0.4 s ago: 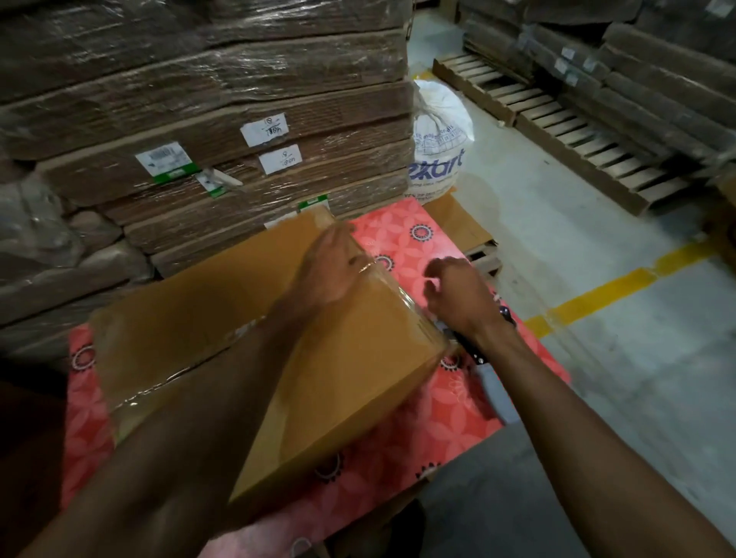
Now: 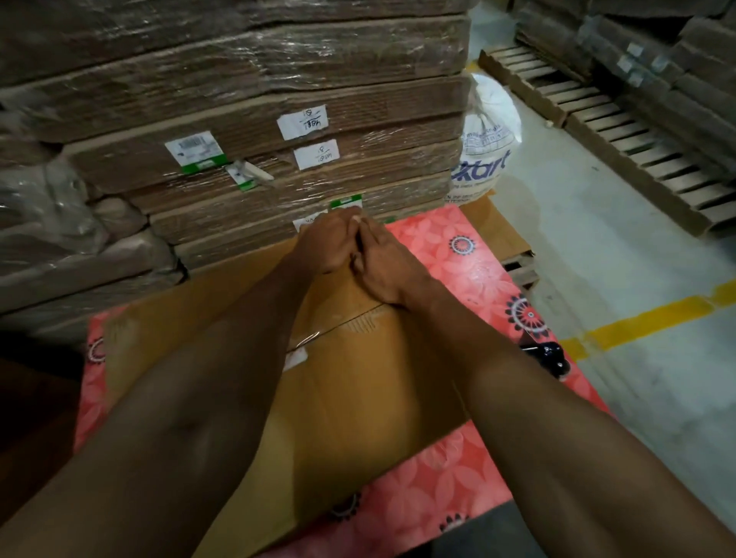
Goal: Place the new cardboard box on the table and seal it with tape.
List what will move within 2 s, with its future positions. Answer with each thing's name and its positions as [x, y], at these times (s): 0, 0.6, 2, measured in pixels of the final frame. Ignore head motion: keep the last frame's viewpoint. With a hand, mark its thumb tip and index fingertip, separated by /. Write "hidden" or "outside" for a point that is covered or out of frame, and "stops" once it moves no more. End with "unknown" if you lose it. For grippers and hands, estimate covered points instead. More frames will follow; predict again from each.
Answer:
brown cardboard box: [293, 362] [281, 363] [259, 392]
left hand: [357, 217]/[361, 217] [367, 223]/[359, 215] [422, 345]/[419, 297]
right hand: [359, 254]/[363, 219] [387, 314]/[407, 274] [392, 481]/[435, 386]

